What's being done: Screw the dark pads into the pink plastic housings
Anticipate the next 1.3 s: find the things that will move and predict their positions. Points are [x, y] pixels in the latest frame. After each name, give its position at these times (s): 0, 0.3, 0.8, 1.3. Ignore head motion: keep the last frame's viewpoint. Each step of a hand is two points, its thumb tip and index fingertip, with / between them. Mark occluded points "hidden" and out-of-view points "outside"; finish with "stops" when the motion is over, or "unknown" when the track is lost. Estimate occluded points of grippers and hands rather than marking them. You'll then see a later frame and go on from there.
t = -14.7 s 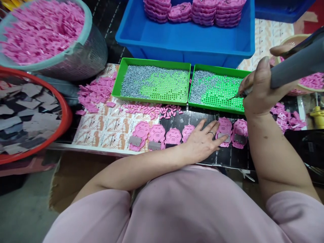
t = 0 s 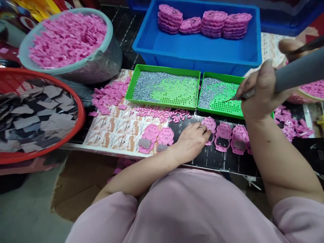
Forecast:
gray electric screwdriver: [289, 76] [265, 68] [261, 75] [266, 130]
right hand: [268, 63]/[272, 59] [241, 61]/[253, 57] [238, 63]/[253, 55] [253, 123]/[250, 134]

